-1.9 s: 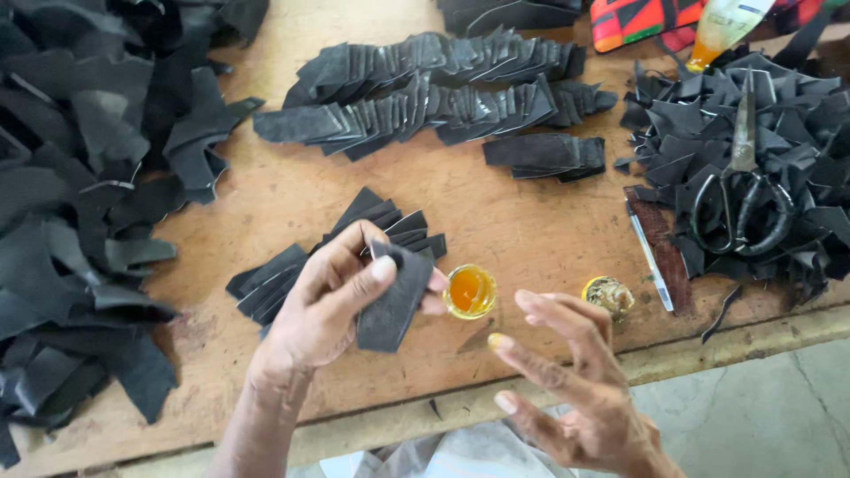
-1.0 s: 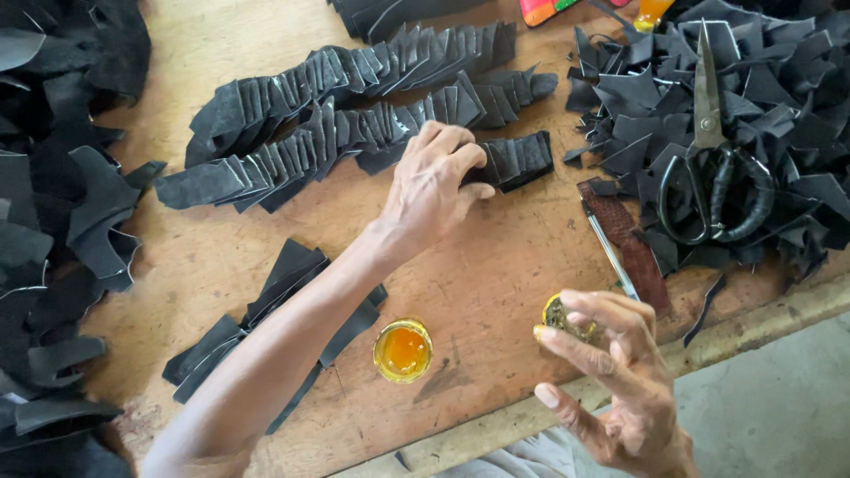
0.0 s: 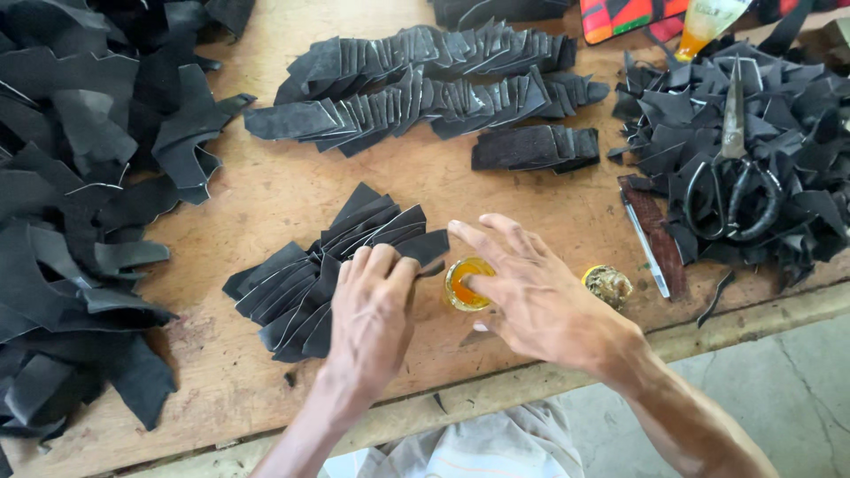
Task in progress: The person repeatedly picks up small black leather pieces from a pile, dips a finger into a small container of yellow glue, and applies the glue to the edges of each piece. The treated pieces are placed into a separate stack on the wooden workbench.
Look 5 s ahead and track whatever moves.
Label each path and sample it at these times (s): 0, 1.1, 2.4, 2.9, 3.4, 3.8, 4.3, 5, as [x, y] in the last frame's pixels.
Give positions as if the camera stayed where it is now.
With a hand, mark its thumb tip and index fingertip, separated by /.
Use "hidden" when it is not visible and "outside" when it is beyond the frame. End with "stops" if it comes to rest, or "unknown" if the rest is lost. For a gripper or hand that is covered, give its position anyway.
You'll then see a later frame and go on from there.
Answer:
small black leather piece: [398, 270] [420, 282] [433, 231] [496, 166] [511, 145] stops
small black leather piece: hidden hidden hidden hidden [340, 319] [340, 319] [341, 318] [399, 316]
left hand: [400, 290]/[414, 266] [423, 282]/[429, 258] [417, 229]/[424, 229] [501, 187]/[514, 158] [463, 169]/[482, 140] [344, 324]/[326, 299] [356, 334]/[348, 316] [417, 308]/[416, 293]
right hand: [479, 323]/[475, 286] [460, 359]/[459, 284] [509, 368]/[514, 317] [556, 359]/[571, 310] [521, 368]/[519, 303] [496, 353]/[479, 295] [493, 334]/[478, 287] [477, 405]/[469, 312]

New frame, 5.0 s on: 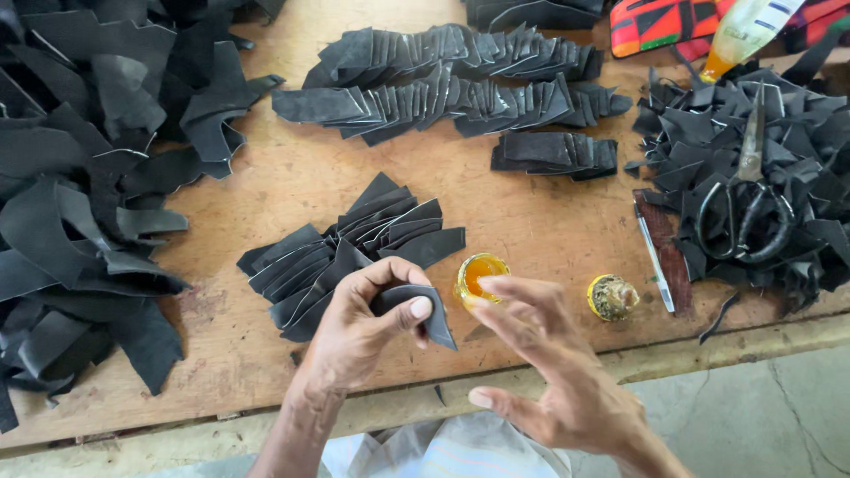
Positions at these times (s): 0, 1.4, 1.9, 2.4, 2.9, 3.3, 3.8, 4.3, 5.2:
small black leather piece: [414, 308] [439, 286] [423, 274] [508, 175] [522, 166] [531, 155] stops
small black leather piece: [425, 248] [425, 248] [425, 248] [425, 248] [425, 248] [425, 248] [437, 252] [379, 260] [422, 268]
left hand: [427, 303]/[427, 289] [456, 294]/[451, 274] [436, 269]/[431, 261] [486, 206]/[502, 183] [516, 201]/[529, 176] [410, 237]/[409, 233] [401, 282]/[419, 250] [411, 269]/[402, 239] [443, 273]/[443, 248]
right hand: [478, 404]/[479, 311] [468, 373]/[475, 291] [476, 390]/[476, 328] [520, 375]/[523, 329] [547, 370]/[555, 321] [519, 367]/[511, 303] [482, 323]/[478, 287] [532, 347]/[550, 302] [464, 344]/[481, 260]

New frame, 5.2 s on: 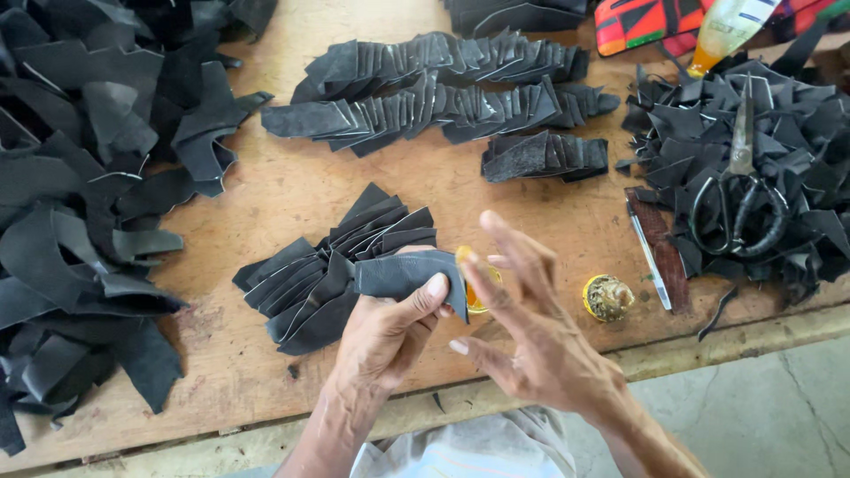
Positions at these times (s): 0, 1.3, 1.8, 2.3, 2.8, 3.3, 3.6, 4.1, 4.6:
small black leather piece: [412, 278] [469, 335] [525, 297] [493, 176] [499, 159] stops
small black leather piece: [321, 325] [321, 325] hidden hidden hidden [350, 308] [353, 320] [416, 326] [426, 333]
left hand: [436, 281]/[436, 256] [439, 352]/[464, 322] [526, 337]/[521, 299] [498, 206]/[502, 176] [409, 234]/[413, 206] [355, 334]/[338, 290] [360, 327]/[359, 313] [421, 315]/[428, 305] [436, 318]/[446, 310]
right hand: [460, 351]/[471, 267] [491, 344]/[545, 236] [538, 333]/[630, 230] [579, 336]/[655, 266] [527, 367]/[537, 293] [490, 341]/[482, 293] [501, 339]/[487, 292] [503, 387]/[516, 303] [468, 399]/[455, 319]

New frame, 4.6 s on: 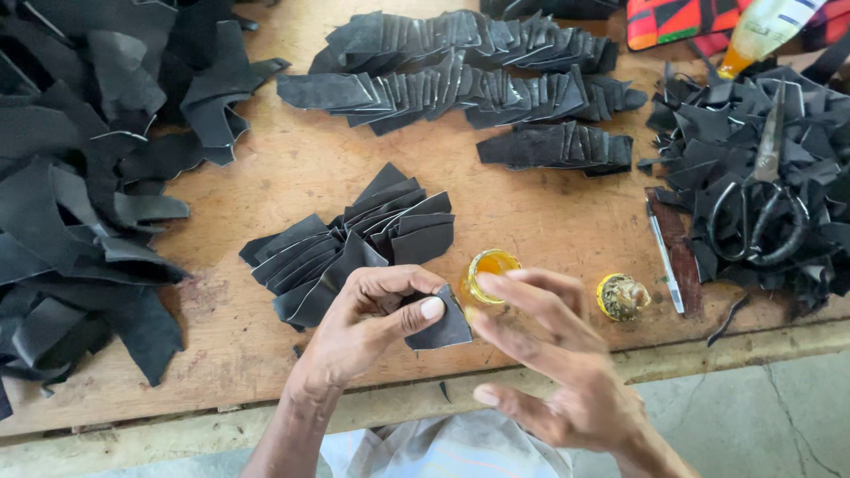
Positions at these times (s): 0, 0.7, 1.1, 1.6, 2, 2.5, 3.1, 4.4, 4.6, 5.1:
small black leather piece: [436, 321] [427, 302] [444, 323] [424, 282] [486, 184] [508, 164] [506, 151] stops
small black leather piece: hidden hidden hidden hidden hidden hidden hidden [395, 252] [372, 209] [354, 211]
left hand: [445, 307]/[454, 300] [430, 290]/[440, 280] [453, 316]/[462, 304] [428, 266]/[417, 253] [502, 217]/[475, 181] [522, 206]/[518, 164] [390, 269]/[394, 238] [416, 253]/[414, 241] [375, 218]/[363, 203] [357, 218]/[343, 196]
right hand: [473, 391]/[468, 309] [462, 396]/[470, 320] [453, 374]/[458, 278] [490, 409]/[493, 330] [537, 386]/[547, 321] [549, 368]/[563, 310] [508, 355]/[497, 288] [554, 351]/[564, 311] [550, 345]/[557, 301] [535, 344]/[542, 295]

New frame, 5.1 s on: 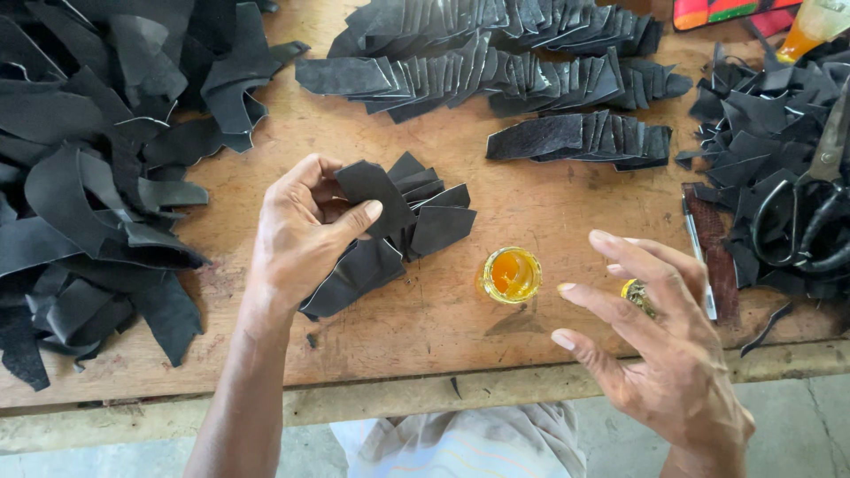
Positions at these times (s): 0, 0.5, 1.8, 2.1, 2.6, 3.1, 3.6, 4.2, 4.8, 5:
small black leather piece: [375, 198] [423, 222] [462, 247] [466, 256] [461, 199] [520, 149] [528, 143] [542, 133] stops
small black leather piece: hidden hidden hidden hidden hidden hidden hidden hidden [375, 270] [349, 253]
left hand: [377, 205]/[364, 182] [435, 236]/[429, 197] [468, 239]/[459, 221] [474, 249]/[469, 229] [455, 179]/[456, 190] [519, 172]/[535, 150] [508, 157]/[548, 140] [382, 275]/[348, 233] [376, 263]/[375, 245] [371, 250]/[370, 236]
right hand: [557, 341]/[566, 292] [538, 338]/[547, 282] [479, 330]/[505, 261] [479, 319]/[509, 248] [512, 369]/[522, 319] [547, 365]/[568, 309] [569, 357]/[601, 298] [526, 342]/[519, 280] [522, 324]/[517, 278] [534, 334]/[528, 283]

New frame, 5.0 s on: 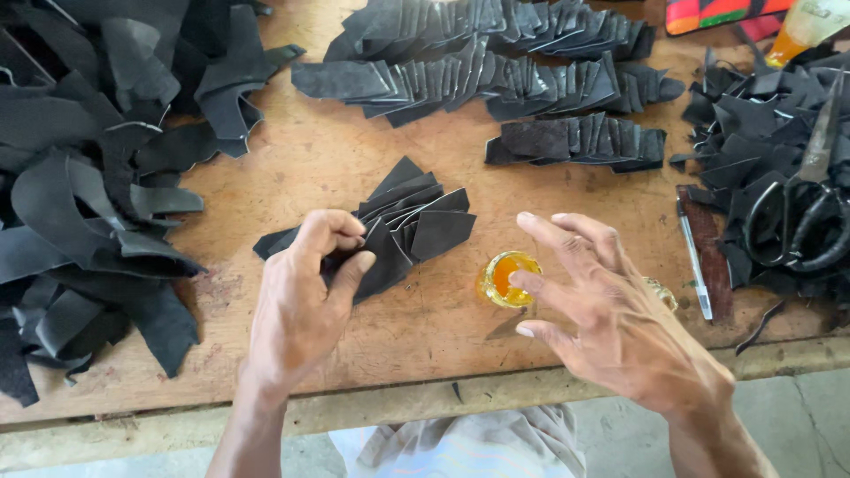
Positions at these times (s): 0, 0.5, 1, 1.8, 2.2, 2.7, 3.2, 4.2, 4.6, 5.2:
small black leather piece: [343, 259] [389, 265] [366, 259] [445, 308] [446, 302] [433, 281] [426, 256] [528, 144] [510, 138] [510, 138]
left hand: [365, 255]/[364, 241] [412, 271]/[397, 248] [379, 253]/[380, 241] [457, 327]/[441, 289] [454, 311]/[439, 280] [447, 293]/[430, 263] [430, 262]/[411, 232] [522, 200]/[514, 154] [430, 247]/[435, 219] [422, 183]/[411, 147]
right hand: [528, 337]/[522, 286] [537, 347]/[533, 295] [519, 336]/[521, 289] [469, 379]/[475, 272] [467, 372]/[481, 282] [465, 388]/[470, 316] [466, 395]/[476, 310] [583, 367]/[609, 306] [517, 361]/[515, 298] [535, 338]/[530, 286]

